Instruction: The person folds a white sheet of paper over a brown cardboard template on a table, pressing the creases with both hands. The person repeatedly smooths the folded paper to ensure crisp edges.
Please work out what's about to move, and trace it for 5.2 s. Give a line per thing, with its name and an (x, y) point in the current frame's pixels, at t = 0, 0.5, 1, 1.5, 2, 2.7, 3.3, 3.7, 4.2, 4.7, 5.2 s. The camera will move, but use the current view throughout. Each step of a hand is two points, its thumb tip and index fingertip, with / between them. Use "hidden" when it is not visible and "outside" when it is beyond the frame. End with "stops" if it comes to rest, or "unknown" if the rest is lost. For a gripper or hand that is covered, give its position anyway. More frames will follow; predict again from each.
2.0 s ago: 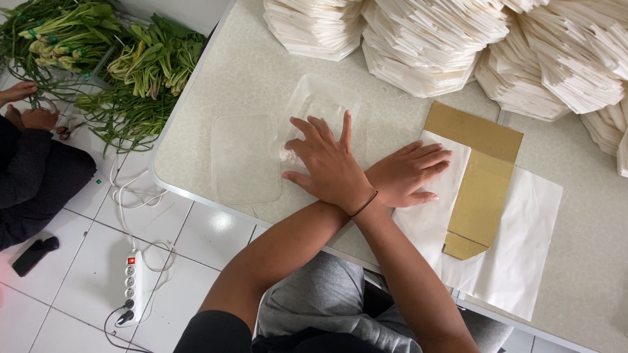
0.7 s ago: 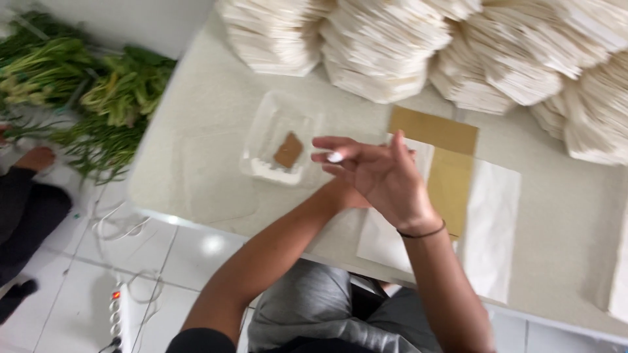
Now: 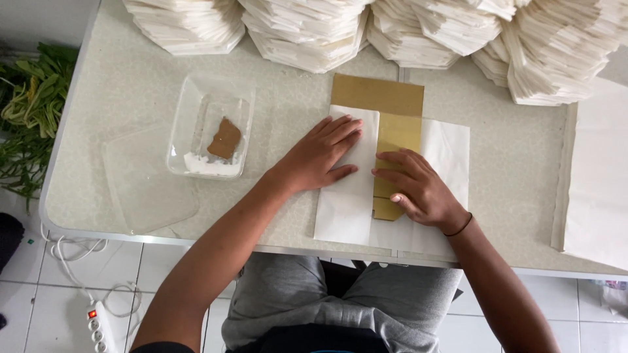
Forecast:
right hand: (389, 199)/(376, 172) (386, 200)/(372, 177) (391, 196)/(375, 169) (400, 204)/(374, 182) (392, 206)/(375, 181) (394, 207)/(373, 186) (388, 215)/(372, 188) (379, 223)/(371, 193) (387, 218)/(372, 187) (398, 221)/(377, 200) (398, 231)/(371, 212)

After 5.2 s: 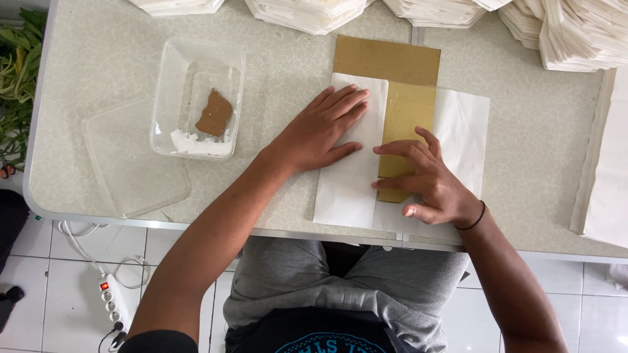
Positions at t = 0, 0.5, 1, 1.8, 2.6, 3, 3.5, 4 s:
left hand: (361, 146)/(368, 108) (359, 146)/(367, 107) (361, 144)/(367, 106) (361, 144)/(366, 105) (355, 137)/(359, 96) stops
right hand: (404, 214)/(376, 192) (398, 211)/(377, 191) (405, 197)/(378, 178) (412, 180)/(396, 157) (361, 213)/(371, 176) (363, 209)/(368, 173) (368, 215)/(368, 177) (362, 213)/(368, 172)

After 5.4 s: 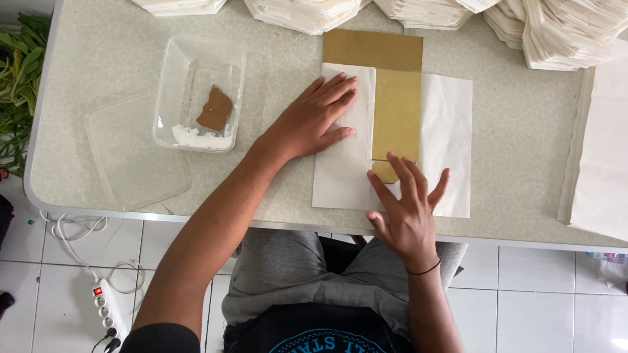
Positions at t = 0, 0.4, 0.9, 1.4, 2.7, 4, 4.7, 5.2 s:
right hand: (363, 215)/(368, 178) (360, 207)/(366, 181) (373, 219)/(374, 189) (349, 218)/(366, 178) (355, 220)/(376, 176) (367, 224)/(370, 180) (378, 236)/(371, 192) (385, 221)/(381, 174)

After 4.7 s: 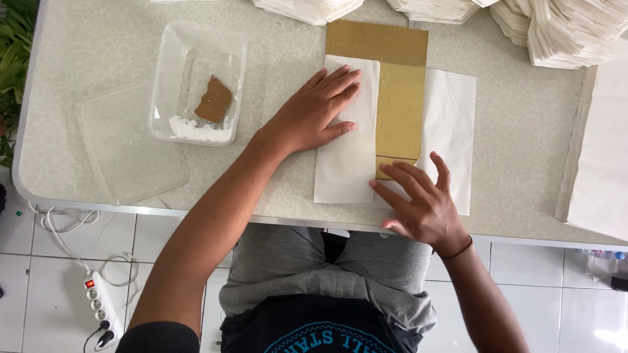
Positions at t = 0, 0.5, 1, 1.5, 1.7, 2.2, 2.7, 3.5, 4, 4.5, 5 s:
right hand: (379, 231)/(372, 187) (387, 216)/(383, 169) (376, 212)/(368, 176) (372, 229)/(367, 193) (378, 224)/(373, 183) (373, 221)/(365, 186) (379, 224)/(371, 184) (380, 235)/(365, 198) (384, 205)/(383, 189) (203, 170)/(197, 132) (181, 141)/(181, 118)

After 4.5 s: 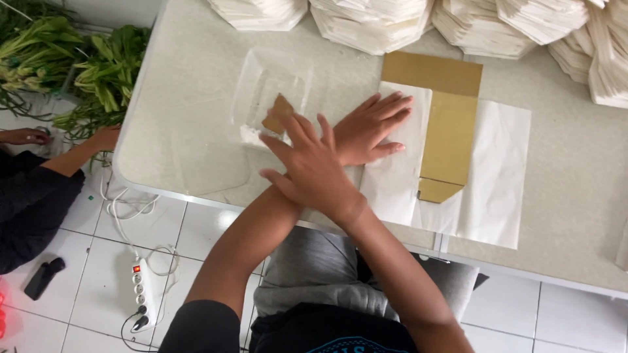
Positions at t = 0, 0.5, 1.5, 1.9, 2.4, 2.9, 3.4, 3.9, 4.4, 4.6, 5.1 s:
right hand: (264, 173)/(264, 140) (246, 148)/(249, 128) (245, 153)/(248, 130) (243, 151)/(250, 128) (400, 125)/(329, 142) (423, 229)/(433, 194) (413, 241)/(418, 207) (417, 252)/(413, 224) (415, 248)/(416, 206) (415, 249)/(412, 213) (420, 250)/(415, 206)

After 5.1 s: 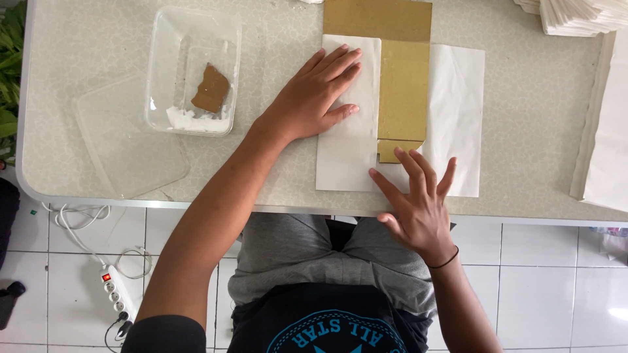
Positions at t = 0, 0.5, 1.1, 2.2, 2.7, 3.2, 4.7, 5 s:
right hand: (378, 219)/(371, 172) (398, 227)/(378, 184) (394, 229)/(377, 191) (382, 220)/(370, 186) (381, 219)/(371, 183) (400, 219)/(380, 178) (559, 116)/(519, 105) (540, 106)/(492, 102)

